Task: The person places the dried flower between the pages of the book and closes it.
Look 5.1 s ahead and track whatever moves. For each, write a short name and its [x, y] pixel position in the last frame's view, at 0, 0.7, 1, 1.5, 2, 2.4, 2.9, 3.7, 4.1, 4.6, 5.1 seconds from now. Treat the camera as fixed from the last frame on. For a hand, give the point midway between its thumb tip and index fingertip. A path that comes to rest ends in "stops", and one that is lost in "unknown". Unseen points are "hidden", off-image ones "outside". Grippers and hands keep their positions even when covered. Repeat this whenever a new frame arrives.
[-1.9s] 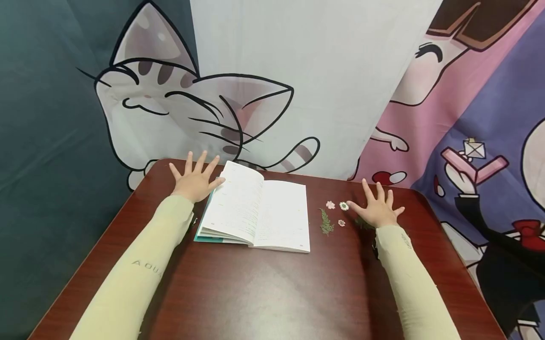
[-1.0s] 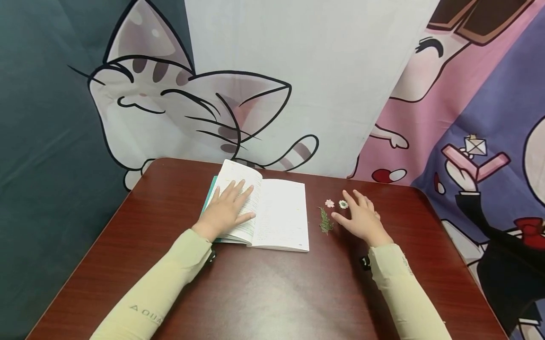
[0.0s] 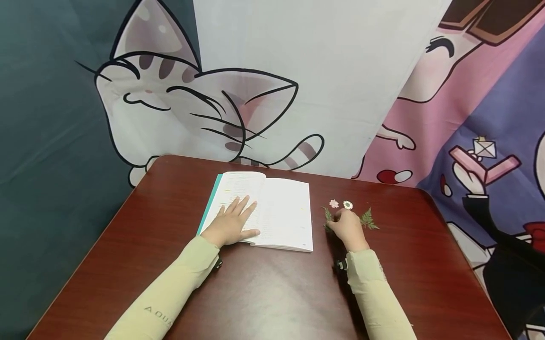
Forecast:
narrow green fern sprig: [328, 218] [325, 222] [325, 226] [323, 220] [321, 220] [320, 214] [313, 207] [281, 200] [273, 202] stops
right hand: [332, 221] [328, 226] [328, 224] [327, 224] [323, 225] [323, 218] [315, 211] [283, 202] [273, 202] stops

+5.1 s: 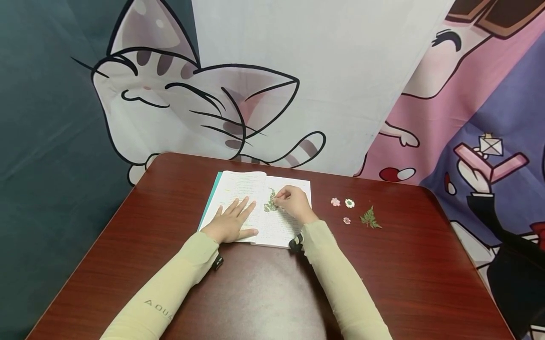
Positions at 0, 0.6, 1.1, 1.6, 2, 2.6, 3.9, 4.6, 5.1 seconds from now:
right hand: [275, 201] [300, 199] [309, 209] [306, 212] [306, 212] [300, 229] [299, 210] [285, 196] [267, 202]

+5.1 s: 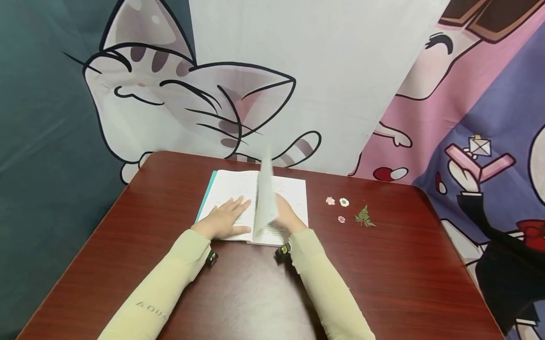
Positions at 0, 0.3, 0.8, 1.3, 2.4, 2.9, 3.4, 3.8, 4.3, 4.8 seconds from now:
larger pink dried flower: [330, 200] [330, 200] [330, 200] [330, 200] [330, 200] [330, 200] [329, 200] [329, 200] [327, 200] [318, 199]
right hand: [263, 201] [254, 199] [253, 200] [254, 199] [290, 200] [329, 195] [332, 200] [332, 203] [329, 203] [321, 203]

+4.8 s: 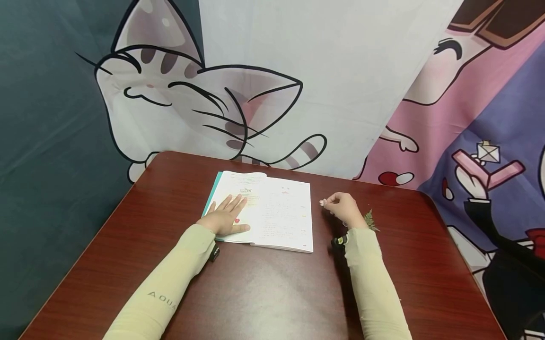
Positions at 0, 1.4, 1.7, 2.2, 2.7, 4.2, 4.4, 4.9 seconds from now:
larger pink dried flower: [323, 202] [281, 201] stops
right hand: [325, 206] [283, 204] [282, 203] [287, 200] [297, 200] [310, 206] [310, 206] [310, 197]

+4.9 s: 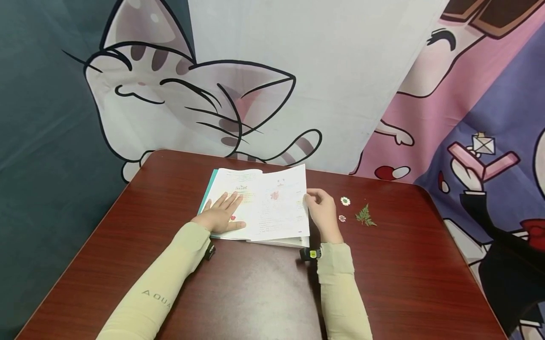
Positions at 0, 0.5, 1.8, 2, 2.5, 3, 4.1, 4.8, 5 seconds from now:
right hand: [306, 194] [281, 195] [253, 209] [252, 209] [252, 209] [254, 209] [262, 206] [308, 192] [321, 191]

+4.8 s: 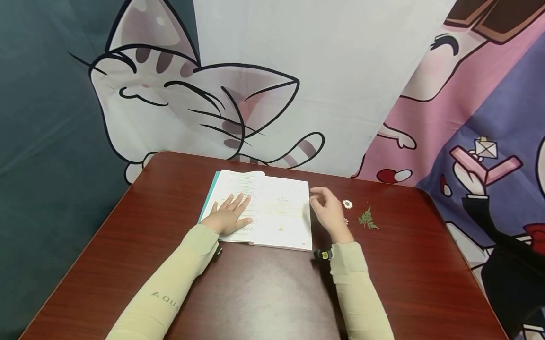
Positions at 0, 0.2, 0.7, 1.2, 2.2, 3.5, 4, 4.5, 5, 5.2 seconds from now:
white dried flower: [347, 204] [347, 204] [347, 204] [346, 204] [346, 202] [338, 201] [331, 200] [318, 199] [300, 200] [292, 199]
right hand: [311, 194] [324, 194] [348, 197] [350, 203] [349, 209] [341, 204] [333, 202] [320, 201] [301, 201] [293, 201]

